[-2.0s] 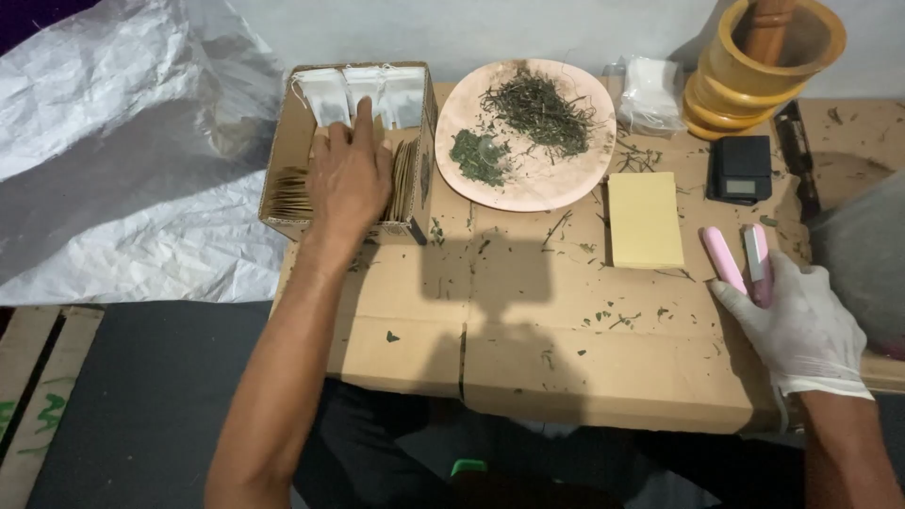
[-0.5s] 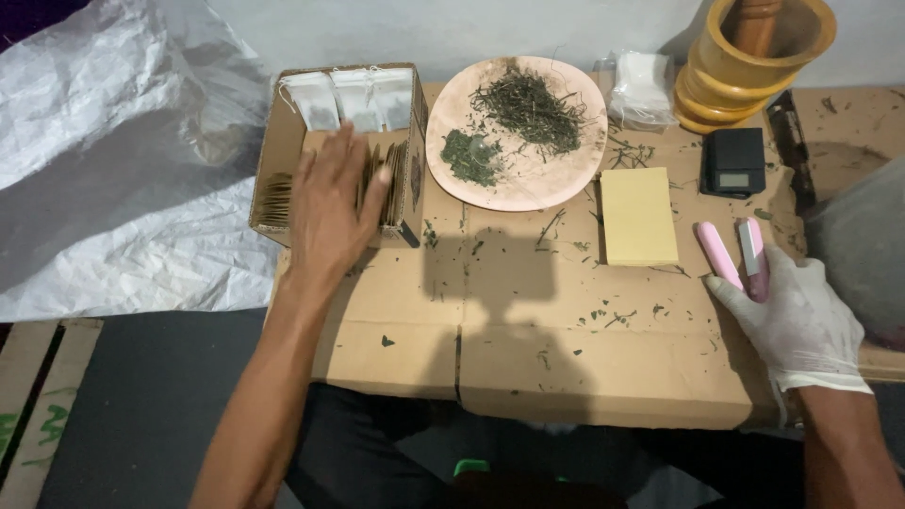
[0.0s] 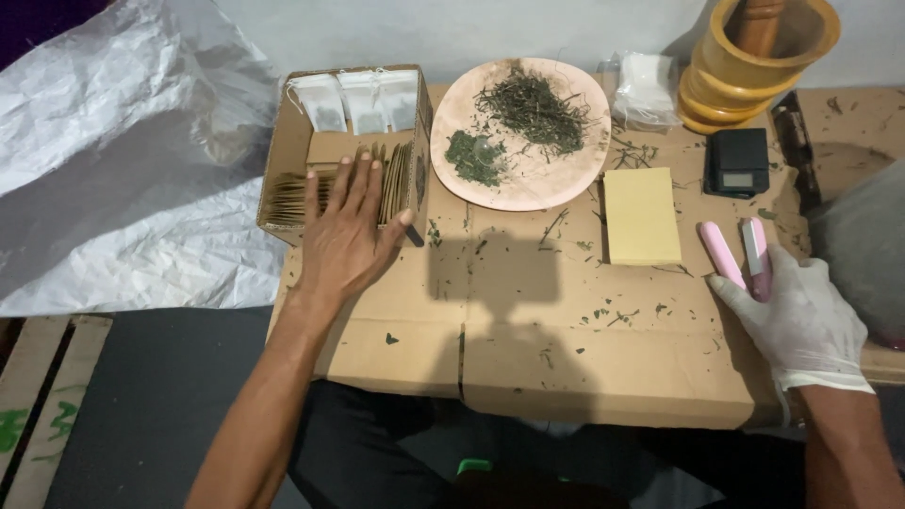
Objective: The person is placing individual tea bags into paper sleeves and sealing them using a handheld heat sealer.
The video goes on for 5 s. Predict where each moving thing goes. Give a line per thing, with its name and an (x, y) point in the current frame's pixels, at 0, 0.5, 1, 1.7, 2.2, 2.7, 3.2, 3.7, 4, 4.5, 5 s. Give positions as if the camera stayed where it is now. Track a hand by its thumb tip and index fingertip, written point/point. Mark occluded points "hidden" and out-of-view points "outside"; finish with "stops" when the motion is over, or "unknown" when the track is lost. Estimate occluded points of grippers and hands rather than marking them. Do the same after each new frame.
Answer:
left hand: (407, 215)/(373, 163) (407, 215)/(380, 156) (490, 328)/(501, 305) (497, 315)/(504, 300) (487, 305)/(497, 294) (484, 303)/(494, 294) (379, 255)/(377, 235) (334, 125)/(327, 126) (340, 129)/(329, 123) (349, 122)/(337, 119) (347, 124)/(335, 124)
right hand: (717, 285)/(768, 284) (717, 284)/(766, 298) (632, 292)/(625, 268) (566, 307)/(563, 283) (567, 302)/(560, 279) (565, 296)/(559, 272) (570, 297)/(563, 274) stops

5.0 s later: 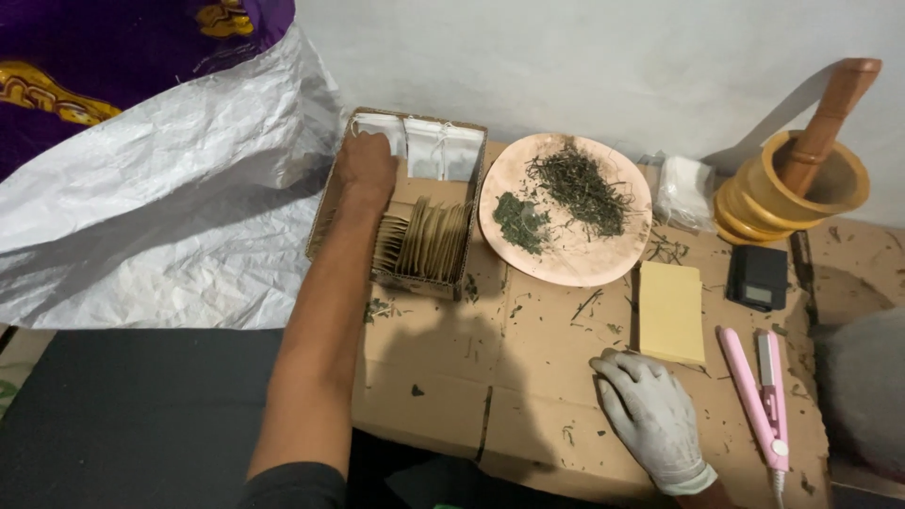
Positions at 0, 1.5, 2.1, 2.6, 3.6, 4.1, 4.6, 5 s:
pink handheld heat sealer: (759, 396) (759, 396) (759, 396) (762, 393) (717, 409) (628, 368) (620, 360) (617, 363)
white tea bag with string: (382, 130) (624, 316) (613, 370) (568, 348) (585, 384) (600, 391) (602, 381) (610, 388)
left hand: (391, 160)/(378, 157) (619, 359)/(593, 337) (614, 380)/(621, 314) (557, 361)/(561, 305) (566, 392)/(587, 345) (577, 384)/(612, 353) (582, 379)/(611, 339) (594, 382)/(619, 341)
right hand: (601, 386)/(597, 361) (642, 309)/(633, 316) (622, 357)/(619, 364) (770, 387)/(816, 358) (729, 480)/(723, 422) (627, 425)/(628, 369) (626, 399)/(624, 351) (622, 398)/(624, 348)

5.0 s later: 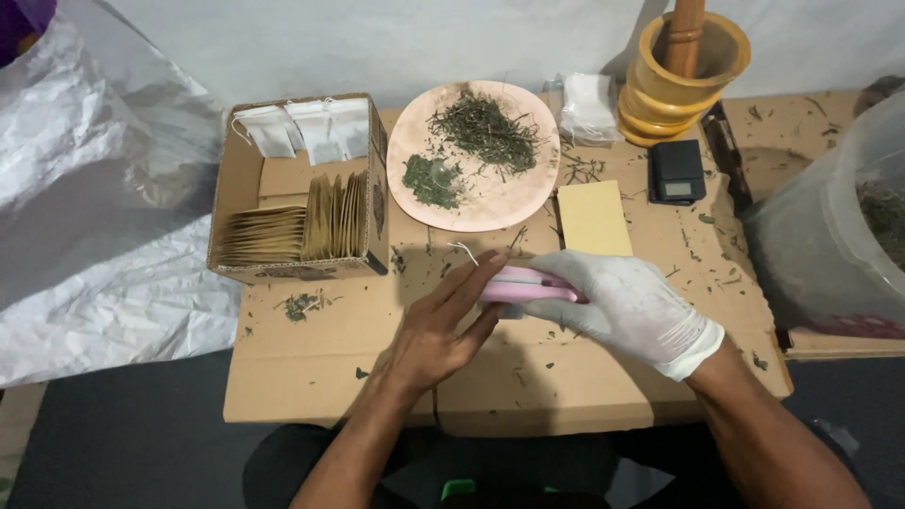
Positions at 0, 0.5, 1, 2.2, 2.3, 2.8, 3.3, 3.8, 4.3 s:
pink handheld heat sealer: (549, 290) (547, 291) (540, 291) (518, 300) (519, 301) (522, 290) stops
white tea bag with string: (509, 305) (510, 307) (505, 308) hidden hidden (488, 308) (484, 304) (484, 311) (488, 311)
left hand: (503, 306)/(506, 259) (500, 306)/(503, 257) (501, 307)/(498, 255) (486, 313)/(482, 283) (483, 314)/(480, 283) (478, 313)/(431, 220) (489, 316)/(486, 291) (479, 309)/(481, 287) (484, 314)/(484, 291)
right hand: (533, 314)/(533, 270) (535, 316)/(530, 274) (529, 312)/(523, 274) (520, 315)/(509, 285) (522, 320)/(510, 289) (525, 314)/(520, 283) (516, 310)/(513, 282) (515, 321)/(513, 281) (515, 318)/(511, 277)

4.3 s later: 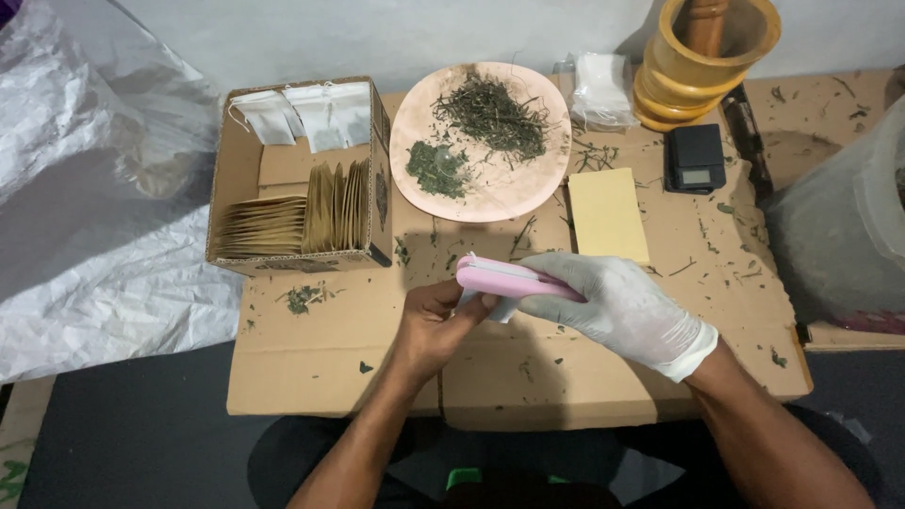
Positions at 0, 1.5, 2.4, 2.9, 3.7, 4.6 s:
left hand: (491, 307)/(491, 283) (487, 288)/(480, 275) (482, 288)/(481, 278) (484, 288)/(483, 278) (487, 288)/(487, 271) (490, 295)/(486, 281)

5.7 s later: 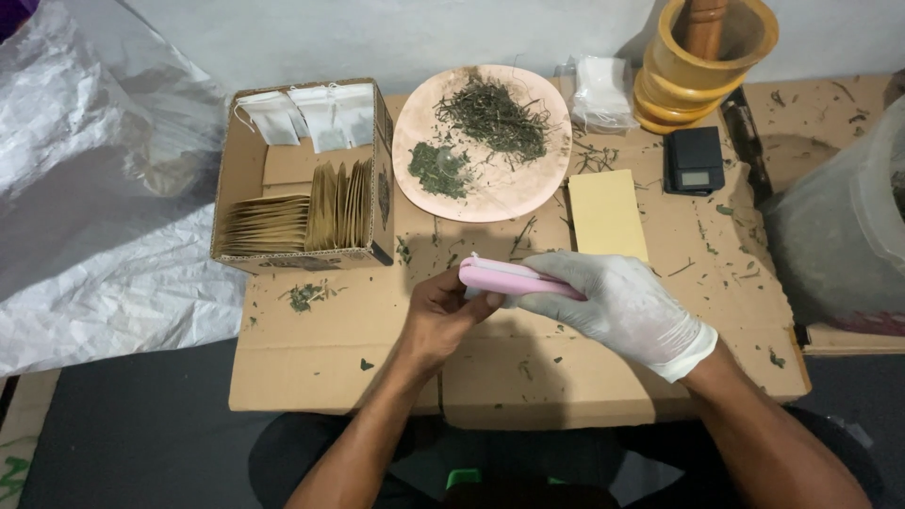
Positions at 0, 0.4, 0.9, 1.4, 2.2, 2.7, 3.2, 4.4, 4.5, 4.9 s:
pink handheld heat sealer: (530, 283) (527, 286) (528, 284) (529, 283) (528, 281) (514, 283) (507, 284) (513, 290) (519, 284) (529, 274)
white tea bag with string: (498, 298) (503, 304) (501, 304) (499, 306) (499, 301) (492, 291) (472, 288) hidden hidden (488, 293)
left hand: (499, 302)/(497, 279) (505, 304)/(501, 284) (502, 305)/(498, 286) (499, 308)/(499, 285) (496, 305)/(497, 285) (485, 286)/(490, 262) (500, 291)/(488, 270) (449, 258)/(490, 266) (447, 265)/(494, 258) (489, 299)/(493, 284)
right hand: (527, 308)/(523, 271) (522, 311)/(519, 272) (526, 310)/(522, 273) (529, 306)/(522, 269) (526, 302)/(521, 266) (514, 293)/(512, 271) (509, 290)/(509, 266) (513, 308)/(509, 281) (512, 306)/(513, 273) (523, 303)/(523, 262)

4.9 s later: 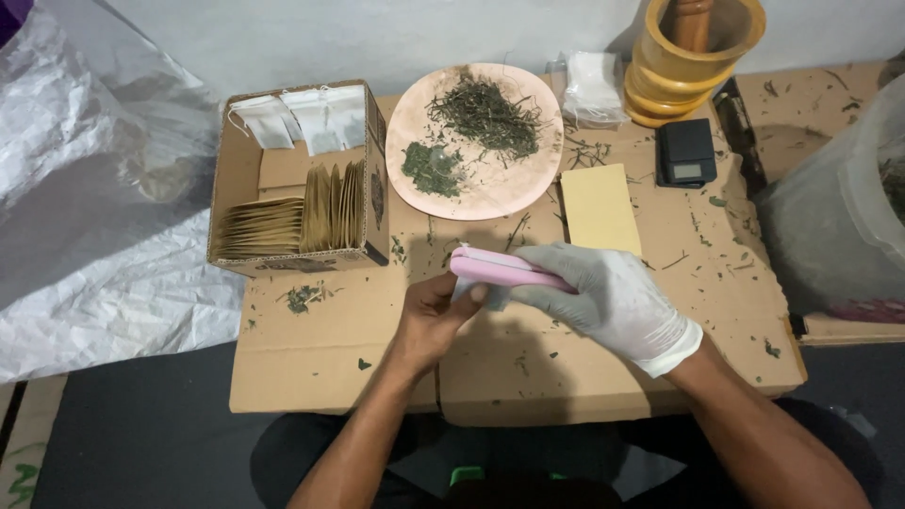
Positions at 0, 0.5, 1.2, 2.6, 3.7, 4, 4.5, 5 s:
left hand: (483, 298)/(487, 283) (485, 289)/(480, 272) (476, 280)/(481, 278) (484, 286)/(476, 279) (473, 292)/(475, 278) (473, 293)/(475, 279) (480, 293)/(486, 281) (479, 297)/(484, 293)
right hand: (515, 302)/(514, 261) (509, 303)/(510, 267) stops

